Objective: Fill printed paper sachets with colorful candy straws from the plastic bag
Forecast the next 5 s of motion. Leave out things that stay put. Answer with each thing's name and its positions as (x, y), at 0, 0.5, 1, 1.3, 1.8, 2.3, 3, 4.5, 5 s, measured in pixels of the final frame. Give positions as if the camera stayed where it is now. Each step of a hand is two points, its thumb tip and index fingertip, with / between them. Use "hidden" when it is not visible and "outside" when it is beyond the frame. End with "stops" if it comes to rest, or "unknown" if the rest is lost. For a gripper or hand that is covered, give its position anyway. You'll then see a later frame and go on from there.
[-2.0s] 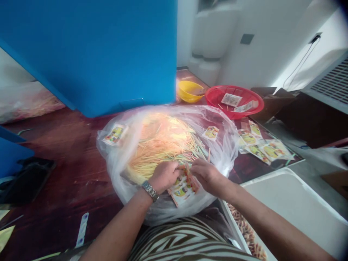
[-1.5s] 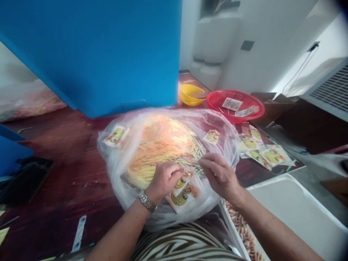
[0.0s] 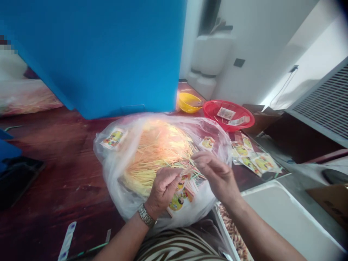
printed paper sachet: (185, 176) (181, 177) (175, 172) (183, 169) (190, 166) (208, 128) (205, 134) stops
printed paper sachet: (207, 144) (207, 144) (195, 154) (186, 162) (192, 164) (209, 127) hidden hidden hidden
printed paper sachet: (180, 199) (180, 199) (180, 199) (180, 199) (180, 199) (180, 199) (180, 199) (182, 196) (178, 191)
few candy straws: (191, 166) (186, 174) hidden hidden hidden hidden hidden hidden hidden
bunch of candy straws: hidden hidden hidden hidden hidden hidden (182, 143) (198, 166) (183, 175)
left hand: (178, 179)/(185, 173) (186, 183)/(187, 175) (180, 170)/(180, 170) (179, 160)/(185, 157) (190, 178)/(187, 164) (185, 195)/(186, 192) (176, 161)/(178, 157) (183, 186)/(178, 190) (177, 177)/(175, 180)
right hand: (199, 166)/(196, 169) (199, 168)/(191, 159) unknown

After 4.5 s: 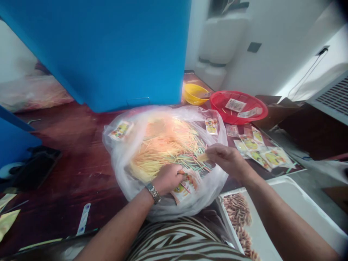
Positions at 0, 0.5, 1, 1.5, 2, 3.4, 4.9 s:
printed paper sachet: (185, 186) (182, 181) (178, 174) (177, 174) (180, 173) (210, 127) (210, 127)
bunch of candy straws: (202, 157) (186, 166) (194, 161) (191, 153) (180, 161) hidden hidden
bunch of candy straws: hidden hidden hidden hidden hidden (187, 136) (189, 172)
left hand: (187, 177)/(181, 180) (180, 168)/(179, 171) (179, 164)/(172, 168) (180, 165)/(173, 175) (177, 167)/(185, 162) (179, 156)/(182, 151) (182, 175)/(182, 175)
right hand: (206, 156)/(204, 158) (199, 169)/(193, 175) (201, 160)/(197, 163) (203, 155)/(196, 153) (199, 167)/(184, 159) (188, 139)/(188, 143) (193, 175)/(189, 183)

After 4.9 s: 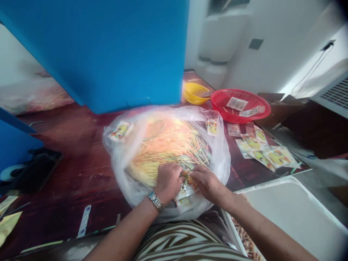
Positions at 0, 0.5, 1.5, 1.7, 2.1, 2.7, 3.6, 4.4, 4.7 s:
printed paper sachet: (185, 186) (183, 181) (209, 130) stops
bunch of candy straws: (189, 174) (195, 166) hidden hidden hidden hidden hidden hidden hidden
bunch of candy straws: hidden hidden hidden hidden (190, 146) (175, 148) (170, 153) (195, 169) (189, 172)
left hand: (183, 176)/(182, 176) (186, 172)/(181, 181) (190, 191)/(190, 188) (190, 191)/(191, 188) (188, 182)/(189, 175) unknown
right hand: (193, 177)/(190, 184) (208, 170)/(198, 166) (213, 126)/(211, 122) (196, 139)/(196, 137) (189, 153)/(191, 149) (177, 155)/(175, 157) (182, 161)/(176, 162) (207, 172)/(203, 178) (198, 177)/(197, 186)

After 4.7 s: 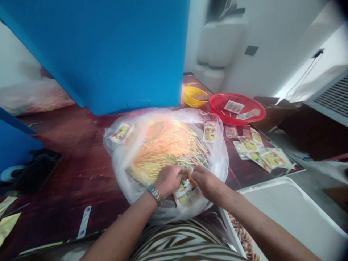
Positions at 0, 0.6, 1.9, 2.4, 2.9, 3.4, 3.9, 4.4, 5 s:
printed paper sachet: (185, 185) (187, 184) (177, 168) (175, 166) (187, 155) (209, 131) stops
bunch of candy straws: hidden hidden hidden hidden hidden hidden (187, 129) (173, 144) (193, 153)
left hand: (183, 175)/(183, 176) (184, 173)/(184, 176) (169, 167)/(175, 164) (171, 167)/(177, 161) (186, 173)/(187, 163) (193, 195)/(196, 190) (182, 151)/(185, 151) (179, 144)/(180, 153) (188, 176)/(181, 173)
right hand: (197, 176)/(196, 185) (196, 174)/(196, 184) (192, 148)/(195, 154) (187, 157)/(179, 157) (197, 146)/(190, 140) (189, 139)/(189, 140) (191, 136)/(189, 139) (183, 147)/(179, 137) (199, 156)/(196, 160)

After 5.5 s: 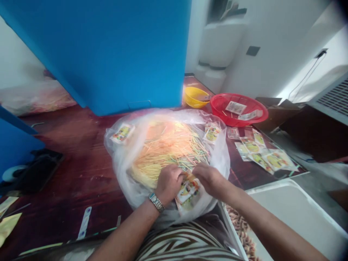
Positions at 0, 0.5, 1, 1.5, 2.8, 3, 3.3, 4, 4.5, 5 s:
printed paper sachet: (188, 187) (182, 178) (181, 171) (210, 133) stops
printed paper sachet: hidden hidden (183, 189) (183, 189) (183, 189) (183, 189) (183, 189) (183, 189) (183, 189) (191, 184)
bunch of candy straws: (189, 175) (191, 166) hidden hidden hidden hidden hidden hidden hidden hidden
bunch of candy straws: hidden hidden hidden hidden (159, 143) (165, 146) (161, 154) (181, 163) (187, 175) (202, 168)
left hand: (183, 175)/(183, 179) (183, 170)/(184, 177) (176, 170)/(184, 165) (191, 192)/(191, 191) (164, 137)/(171, 140) (171, 143)/(174, 145) (158, 143)/(160, 147) (185, 177)/(189, 156) (193, 190)/(191, 163) (189, 185)/(183, 180)
right hand: (198, 175)/(196, 181) (203, 166)/(193, 167) (207, 169)/(192, 152) (217, 127)/(213, 125) (183, 151)/(181, 150) (172, 151)/(170, 155) (184, 152)/(185, 156) (181, 170)/(182, 172) (187, 183)/(186, 189) (205, 172)/(204, 179)

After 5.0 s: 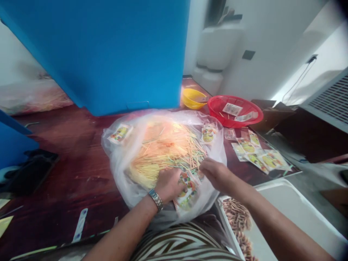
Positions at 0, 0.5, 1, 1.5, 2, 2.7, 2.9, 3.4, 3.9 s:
printed paper sachet: (189, 184) (186, 185) (185, 180) (183, 174) (203, 134) stops
bunch of candy straws: (200, 168) (190, 172) (198, 164) (190, 170) hidden hidden hidden hidden hidden
bunch of candy straws: hidden hidden hidden hidden hidden (185, 141) (179, 149) (166, 156) (175, 163)
left hand: (187, 185)/(181, 180) (185, 178)/(185, 182) (186, 173)/(182, 181) (176, 172)/(184, 168) (190, 190)/(188, 187) (181, 168)/(183, 166) (184, 149)/(188, 155) (161, 142)/(164, 147) (186, 170)/(184, 173)
right hand: (203, 172)/(202, 179) (196, 179)/(196, 188) (209, 165)/(203, 165) (208, 174)/(197, 157) (214, 134)/(207, 128) (188, 146)/(188, 148) (180, 155)/(181, 160) (179, 157)/(176, 152) (179, 164)/(174, 162)

